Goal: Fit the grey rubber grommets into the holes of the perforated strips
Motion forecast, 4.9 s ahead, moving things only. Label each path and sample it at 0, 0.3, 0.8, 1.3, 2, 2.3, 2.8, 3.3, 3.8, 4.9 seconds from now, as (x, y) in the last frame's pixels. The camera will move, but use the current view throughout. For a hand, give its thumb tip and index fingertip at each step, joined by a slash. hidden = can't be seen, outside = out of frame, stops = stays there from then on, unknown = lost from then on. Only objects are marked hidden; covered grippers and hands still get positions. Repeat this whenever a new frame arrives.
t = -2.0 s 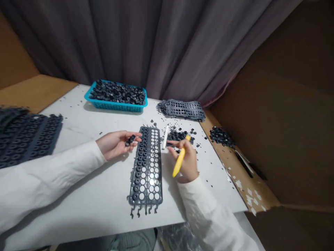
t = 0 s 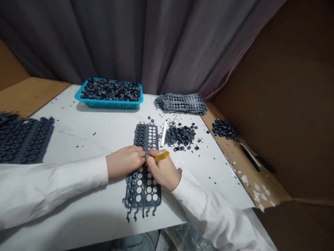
yellow craft knife: (159, 158) (163, 157) (168, 154) (166, 154) (166, 153) (166, 155) (164, 156) (166, 156) (166, 156) (164, 147)
grey rubber grommet: hidden hidden hidden (141, 151) (142, 149) (147, 142) hidden hidden hidden hidden
left hand: (144, 163)/(140, 166) (142, 164)/(140, 167) (139, 150)/(145, 148) (140, 155)/(148, 152) (141, 148)/(150, 147) (147, 139)/(154, 140) (175, 126)/(180, 117) (141, 158)/(142, 158) (144, 159)/(142, 166) (140, 155)/(145, 155)
right hand: (151, 157)/(154, 165) (153, 157)/(154, 166) (157, 153)/(153, 158) (155, 154)/(151, 158) (156, 153)/(153, 158) (155, 153)/(153, 159) (155, 156)/(152, 160) (152, 158)/(153, 160) (153, 157)/(154, 161) (150, 148)/(152, 152)

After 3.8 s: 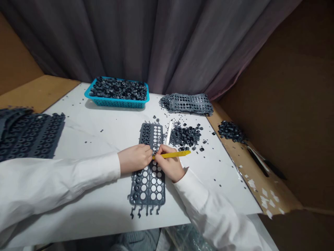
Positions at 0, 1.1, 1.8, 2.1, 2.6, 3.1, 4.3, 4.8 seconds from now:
yellow craft knife: (171, 155) (169, 146) (171, 146) (172, 145) (170, 145) (172, 142) (166, 150) (189, 136)
handful of grey rubber grommets: hidden (146, 152) (144, 148) (144, 146) (143, 142) (143, 138) (149, 140) (143, 143)
left hand: (149, 157)/(147, 164) (146, 153)/(150, 153) (145, 131)/(147, 133) (149, 148)/(153, 148) (151, 141)/(151, 145) (147, 139)/(153, 141) (155, 132)/(157, 144) (147, 140)/(158, 138)
right hand: (158, 156)/(159, 159) (155, 146)/(158, 150) (159, 147)/(160, 150) (159, 145)/(160, 149) (158, 145)/(160, 149) (159, 141)/(159, 144) (151, 143)/(165, 142) (181, 128)/(190, 131)

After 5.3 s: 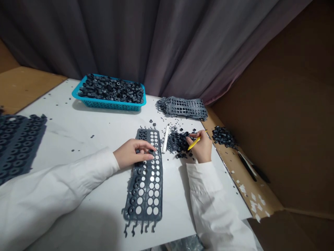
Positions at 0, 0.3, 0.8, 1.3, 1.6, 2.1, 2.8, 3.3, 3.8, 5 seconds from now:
yellow craft knife: (194, 144) (195, 145) (170, 149) (171, 150) (169, 150) (168, 147) (170, 145) (167, 144) (171, 142) (166, 141)
handful of grey rubber grommets: (138, 151) (138, 151) (135, 142) (140, 150) (140, 148) (140, 146) (141, 143) (140, 138) (139, 134) hidden
left hand: (153, 157)/(155, 152) (153, 158)/(152, 153) (141, 140)/(143, 139) (143, 152)/(147, 151) (145, 153)/(149, 152) (146, 152)/(145, 156) (145, 146)/(149, 145) (148, 147)/(147, 151) (146, 138)/(147, 138) (147, 144)/(146, 145)
right hand: (189, 138)/(197, 138) (188, 132)/(188, 134) (157, 145)/(153, 148) (160, 148)/(158, 151) (158, 148)/(155, 152) (158, 147)/(156, 151) (159, 143)/(156, 146) (157, 143)/(155, 147) (160, 140)/(157, 142) (156, 140)/(155, 145)

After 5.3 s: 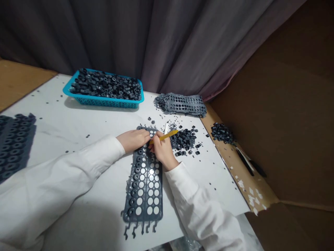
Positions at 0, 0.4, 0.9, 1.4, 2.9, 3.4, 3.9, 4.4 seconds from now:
yellow craft knife: (164, 137) (166, 138) (168, 138) (163, 137) (172, 151) (169, 150) (167, 149) (167, 148)
handful of grey rubber grommets: hidden hidden hidden hidden (131, 102) (115, 68) hidden hidden
left hand: (145, 140)/(145, 143) (147, 139)/(146, 141) (146, 140)/(147, 142) (147, 137)/(147, 140) (145, 103)/(144, 104) (119, 72)/(120, 71) (115, 74)/(121, 75) (110, 57)/(113, 63)
right hand: (155, 137)/(155, 143) (156, 137)/(154, 142) (157, 137)/(154, 141) (154, 136)/(153, 142) (165, 135)/(170, 139) (163, 134)/(167, 139) stops

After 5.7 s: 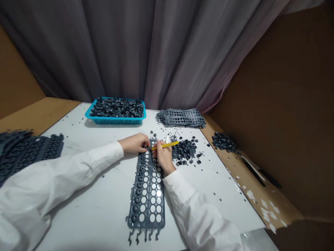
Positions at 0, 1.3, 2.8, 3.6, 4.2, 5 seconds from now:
yellow craft knife: (166, 146) (165, 143) (160, 136) (161, 137) (163, 137) (158, 137)
handful of grey rubber grommets: hidden hidden (138, 127) (138, 131) (138, 135) (142, 141)
left hand: (146, 150)/(150, 148) (149, 147)/(148, 150) (146, 128)/(146, 129) (149, 142)/(149, 143) (141, 134)/(146, 132) (144, 143)/(146, 145)
right hand: (158, 140)/(155, 147) (157, 140)/(154, 147) (154, 135)/(152, 141) (154, 134)/(153, 141) (155, 133)/(152, 139) (152, 134)/(149, 140)

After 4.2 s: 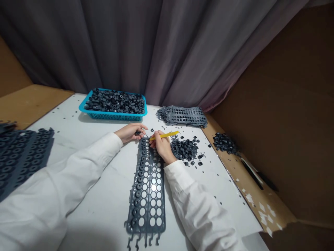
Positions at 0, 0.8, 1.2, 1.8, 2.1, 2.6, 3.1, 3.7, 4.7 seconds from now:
yellow craft knife: (164, 136) (159, 136) (159, 135) (157, 136) (157, 138) (166, 137) (168, 136) (164, 136) (160, 136)
handful of grey rubber grommets: (138, 133) (142, 139) hidden hidden hidden hidden (140, 132) (135, 134) (141, 139)
left hand: (141, 132)/(146, 130) (143, 142)/(146, 143) (145, 138)/(145, 141) (144, 140)/(144, 142) (146, 137)/(145, 139) (148, 131)/(150, 132) (148, 125)/(150, 131) (141, 133)/(143, 133) (143, 144)/(146, 142)
right hand: (156, 131)/(152, 138) (152, 133)/(149, 139) (153, 133)/(150, 139) (149, 133)/(147, 138) (151, 134)/(149, 138) (159, 130)/(154, 136) (161, 128)/(156, 134) (154, 133)/(152, 140) (151, 134)/(151, 141)

